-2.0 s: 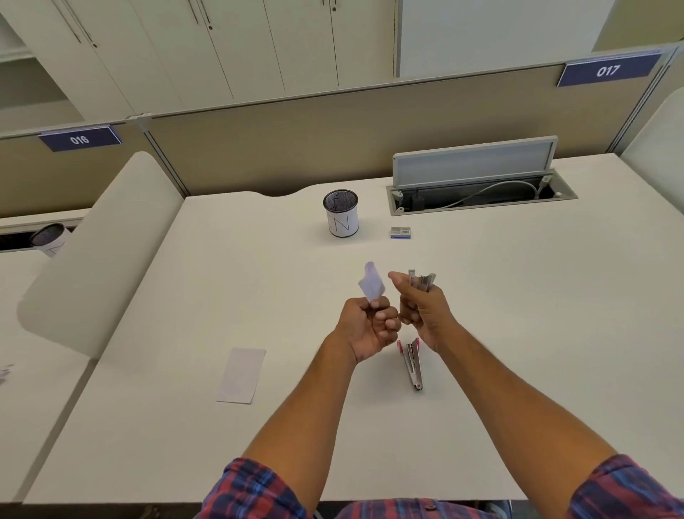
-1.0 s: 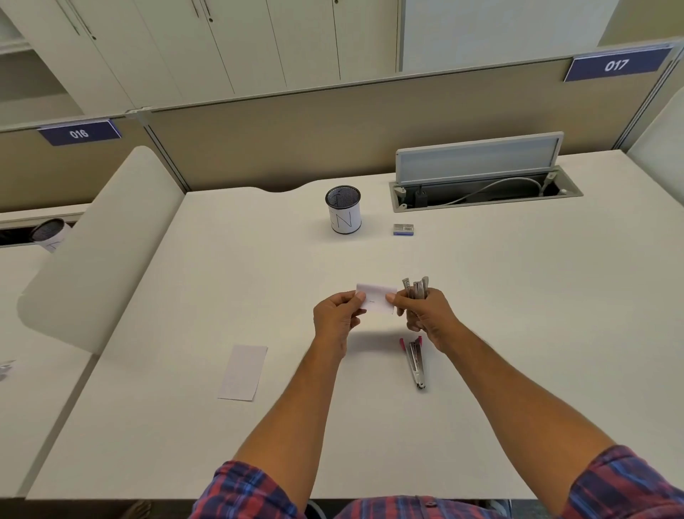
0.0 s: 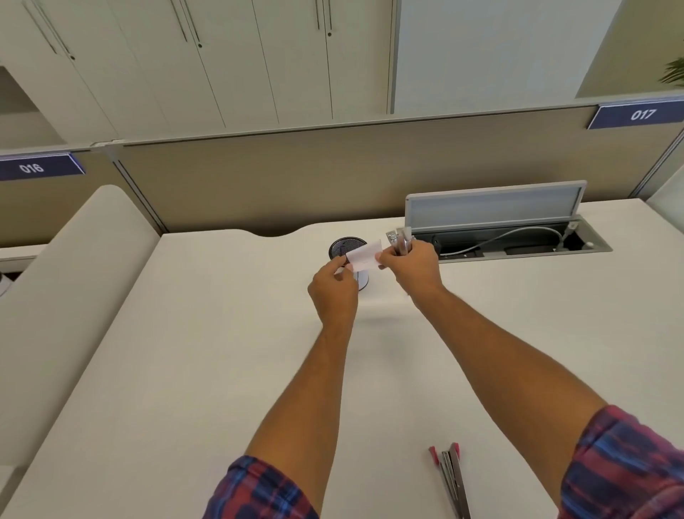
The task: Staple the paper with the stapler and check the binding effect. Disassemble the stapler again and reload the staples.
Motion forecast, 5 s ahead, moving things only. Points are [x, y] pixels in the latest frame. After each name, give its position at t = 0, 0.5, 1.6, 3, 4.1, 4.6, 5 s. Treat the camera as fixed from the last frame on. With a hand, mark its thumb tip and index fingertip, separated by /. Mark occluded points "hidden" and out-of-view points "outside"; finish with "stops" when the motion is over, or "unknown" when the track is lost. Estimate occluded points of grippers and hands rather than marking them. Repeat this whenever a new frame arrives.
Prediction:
silver stapler: [402, 243] [373, 228] [479, 370] outside outside stops
pink-tipped metal stapler: [452, 482] [452, 482] [452, 482] [452, 482] [440, 457] [431, 443] [417, 442]
left hand: [344, 268]/[340, 258] [348, 267]/[341, 257] [406, 317]/[409, 321] [497, 452]/[496, 445] [428, 447]/[421, 469] [421, 433]/[435, 435] [406, 429]/[432, 434]
right hand: [381, 256]/[385, 261] [369, 246]/[375, 243] [402, 331]/[400, 328] [521, 444]/[526, 474] [439, 450]/[443, 455] [417, 426]/[415, 431] [410, 421]/[413, 437]

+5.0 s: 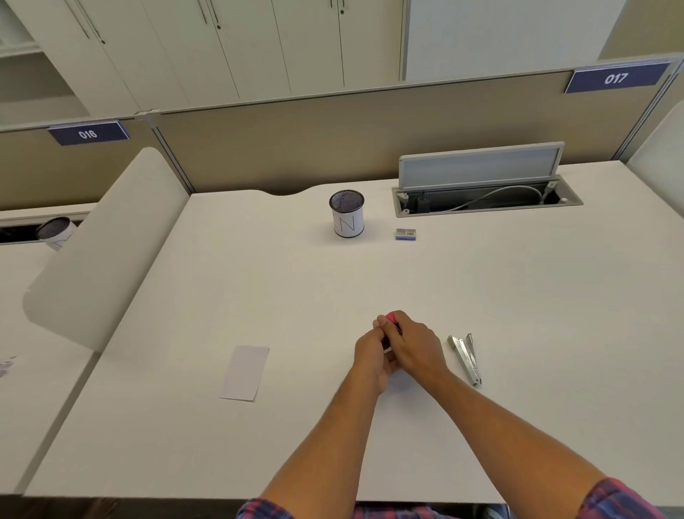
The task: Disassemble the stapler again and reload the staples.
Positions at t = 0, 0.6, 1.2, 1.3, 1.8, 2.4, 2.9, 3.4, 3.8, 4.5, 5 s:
pink-tipped metal stapler: [388, 331] [394, 320] [370, 311] [388, 325] [390, 329] [395, 323] [388, 312] [394, 311] [386, 317] [385, 324] [382, 325]
left hand: [382, 325]/[402, 330] [372, 334]/[385, 329] [366, 313]/[374, 306] [382, 322]/[387, 313] [398, 333]/[400, 322] [379, 321]/[379, 321] [376, 327]/[381, 314] [374, 321]/[386, 304] [368, 318]/[371, 316] [364, 325]/[367, 323] [365, 323]/[371, 305]
right hand: [384, 317]/[387, 331] [395, 291]/[387, 297] [405, 308]/[395, 318] [409, 304]/[394, 313] [404, 308]/[399, 325] [411, 294]/[405, 308] [414, 306]/[407, 303] [417, 317]/[418, 310] [408, 311]/[412, 318] [416, 318]/[411, 316] [405, 344]/[401, 347]

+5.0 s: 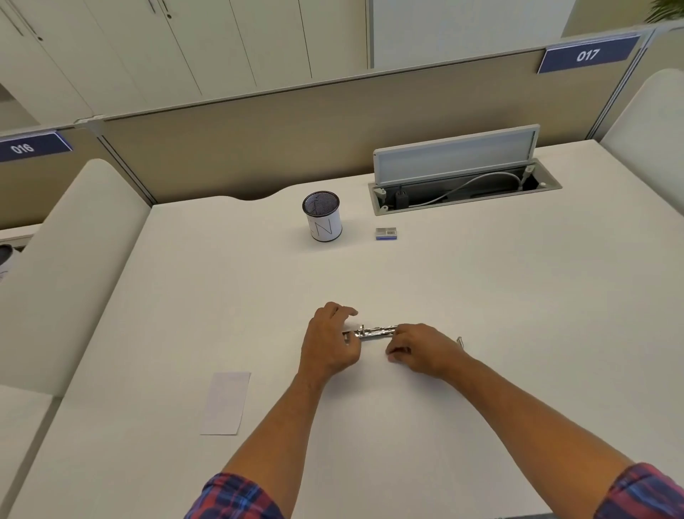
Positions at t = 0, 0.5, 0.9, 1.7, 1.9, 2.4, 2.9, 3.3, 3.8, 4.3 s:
small piece of staples: [389, 354] [382, 316] hidden hidden hidden hidden hidden hidden hidden hidden
left hand: [350, 337]/[354, 315] [367, 281]/[373, 272] [371, 233]/[372, 224] [327, 213]/[320, 207] [337, 210]/[329, 202] [380, 237]/[378, 216] [378, 242]/[383, 229] stops
right hand: [394, 354]/[390, 356] [386, 318]/[385, 317] [383, 247]/[380, 243] [329, 199]/[327, 193] [342, 198]/[341, 193] [393, 238]/[397, 225] [395, 240]/[396, 226] [406, 235]/[402, 229] [401, 235]/[401, 234] [395, 235]/[405, 237]

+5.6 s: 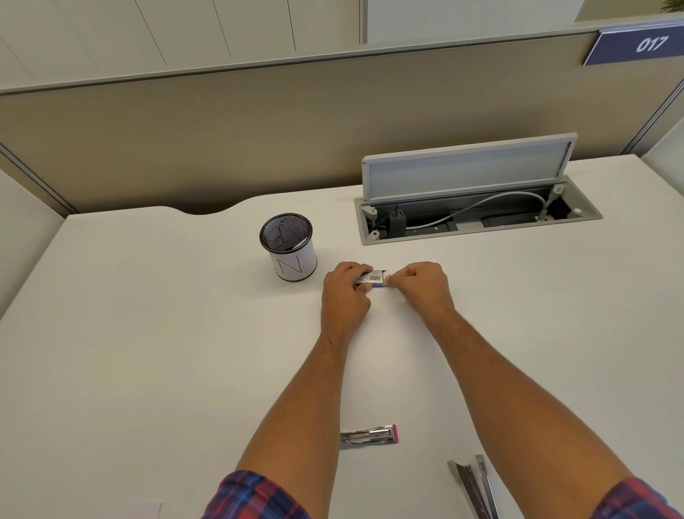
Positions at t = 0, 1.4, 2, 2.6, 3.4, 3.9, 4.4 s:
pink-tipped metal stapler: [363, 438] [363, 438] [348, 436] [347, 444] [347, 436] [343, 429] [342, 432]
left hand: [363, 287]/[369, 270] [358, 427]/[358, 394] [318, 464]/[332, 445] [321, 470]/[342, 435] [323, 474]/[336, 446] [321, 467]/[333, 442] [325, 466]/[333, 447]
right hand: [389, 277]/[392, 281] [406, 367]/[400, 362] [365, 455]/[362, 445] [369, 454]/[367, 441] [378, 451]/[368, 442] [382, 436]/[367, 437] [362, 442]/[353, 436]

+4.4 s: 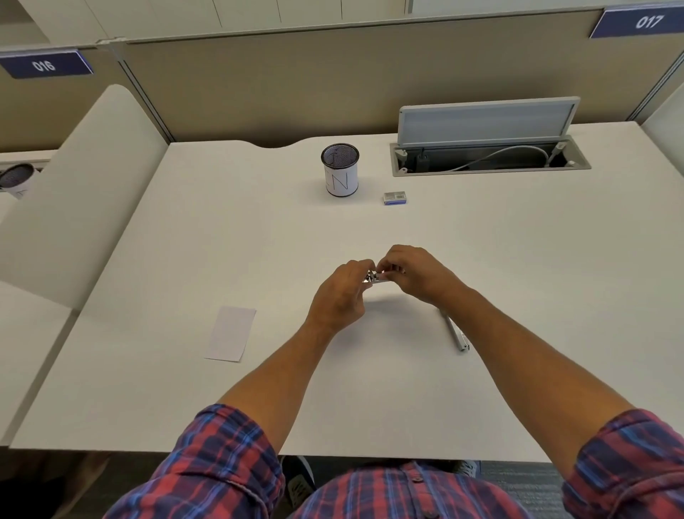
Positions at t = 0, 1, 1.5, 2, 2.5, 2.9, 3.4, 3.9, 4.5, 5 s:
pink-tipped metal stapler: [372, 277] [377, 276] [383, 273] [397, 277] [393, 277] [393, 279] [398, 277] [412, 277] [407, 284] [403, 283]
left hand: [361, 285]/[368, 274] [363, 285]/[369, 271] [360, 283]/[373, 268] [351, 291]/[386, 274] [368, 288]/[387, 270] [371, 289]/[388, 270] [375, 290]/[397, 269] [381, 296]/[410, 271] [394, 292]/[406, 279] [398, 292]/[403, 264]
right hand: [386, 274]/[380, 273] [388, 282]/[381, 277] [415, 277]/[411, 274] [418, 285]/[415, 274] [410, 273]/[407, 275] [408, 276]/[408, 280] [414, 271]/[407, 270] [421, 272]/[409, 272] [423, 280]/[409, 274] [435, 281]/[417, 274]

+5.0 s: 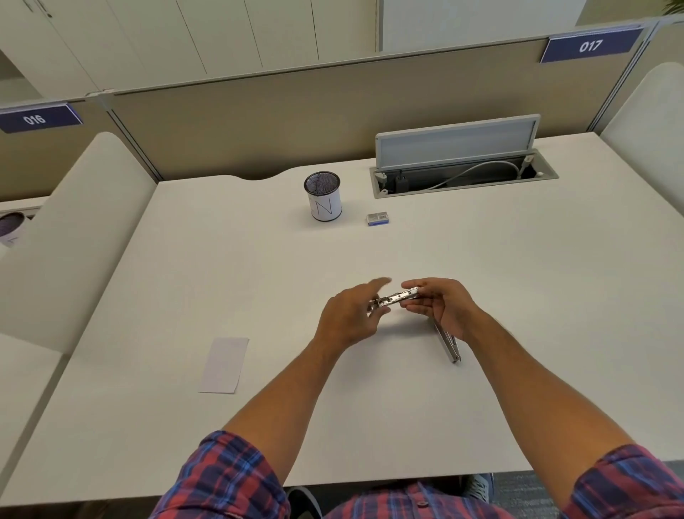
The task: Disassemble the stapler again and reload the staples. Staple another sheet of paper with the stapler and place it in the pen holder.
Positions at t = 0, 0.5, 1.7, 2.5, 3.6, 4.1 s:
pink-tipped metal stapler: [390, 300] [380, 296] [378, 324] [386, 325] [389, 323] [380, 300]
white paper sheet: [224, 365] [224, 365] [224, 365] [224, 365] [235, 350] [332, 334]
left hand: [386, 309]/[388, 282] [374, 295]/[362, 283] [377, 316]/[371, 302] [365, 308]/[361, 304] [241, 355]/[219, 345] [345, 325]/[330, 306]
right hand: [421, 295]/[403, 290] [411, 289]/[402, 291] [376, 300]/[383, 312] [386, 298]/[390, 311] [381, 298]/[384, 316] [342, 299]/[354, 299]

